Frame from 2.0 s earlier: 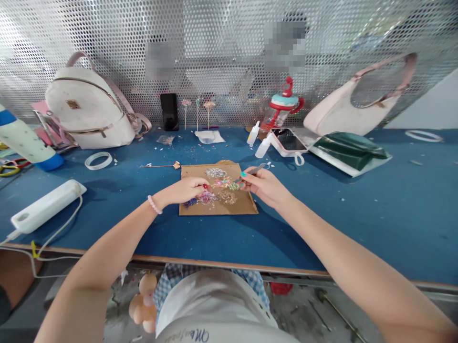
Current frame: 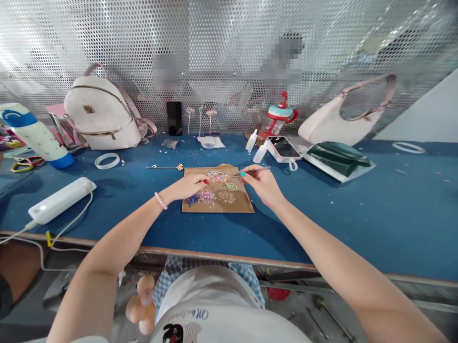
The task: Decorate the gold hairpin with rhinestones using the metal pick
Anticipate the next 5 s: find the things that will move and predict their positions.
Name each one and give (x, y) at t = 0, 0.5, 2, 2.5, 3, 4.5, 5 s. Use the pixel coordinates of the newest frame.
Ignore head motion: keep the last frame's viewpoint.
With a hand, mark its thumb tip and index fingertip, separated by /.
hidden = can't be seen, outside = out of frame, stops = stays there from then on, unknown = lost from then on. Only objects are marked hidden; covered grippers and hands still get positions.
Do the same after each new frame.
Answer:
left hand: (212, 188)/(211, 184) (218, 190)/(216, 187) (220, 191)/(218, 191) (220, 192)/(218, 193) (220, 194)/(218, 194) (208, 190)/(207, 182) (206, 190)/(205, 183)

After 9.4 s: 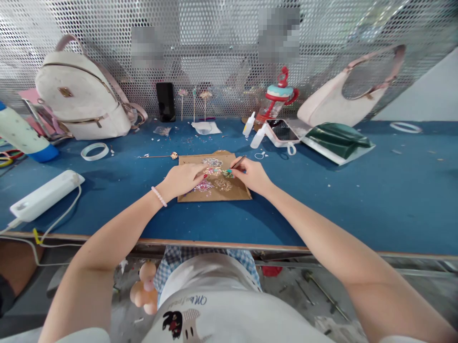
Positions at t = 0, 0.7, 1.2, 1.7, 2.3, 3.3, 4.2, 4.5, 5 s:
gold hairpin with large jeweled head: (214, 171) (214, 171) (214, 173) (215, 171) (213, 156) (209, 167) (203, 154) (228, 194) (223, 197)
metal pick: (235, 166) (235, 165) (238, 166) (237, 169) (245, 163) (248, 161) (243, 160) stops
left hand: (204, 179)/(206, 168) (205, 179)/(206, 169) (206, 179)/(206, 170) (206, 179)/(207, 171) (208, 166)/(207, 163) (212, 170)/(213, 170) (202, 164)/(202, 157) (213, 199)/(226, 183) (214, 201)/(209, 201)
right hand: (227, 170)/(226, 164) (228, 169)/(227, 163) (230, 169)/(229, 166) (229, 172)/(228, 169) (236, 164)/(237, 166) (236, 165)/(238, 165) (235, 160)/(233, 155) (234, 161)/(233, 158) (234, 163)/(237, 165)

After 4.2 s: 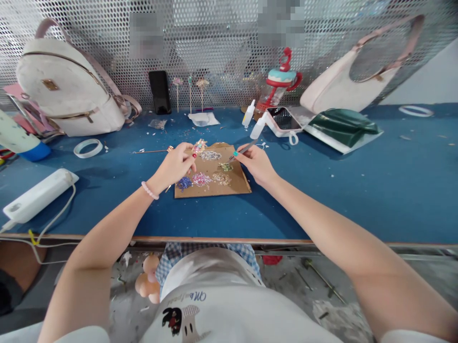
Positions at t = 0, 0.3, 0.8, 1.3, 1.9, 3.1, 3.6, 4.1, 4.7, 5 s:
gold hairpin with large jeweled head: (199, 148) (226, 189) (221, 191) (215, 194) stops
left hand: (199, 158)/(198, 151) (211, 195)/(223, 177) (211, 196)/(207, 196) (204, 204)/(200, 203) stops
right hand: (233, 152)/(231, 148) (232, 153)/(231, 150) (232, 156)/(235, 158) (232, 157)/(236, 157) (232, 159)/(235, 160) (230, 160)/(231, 159) (229, 161)/(229, 158) unknown

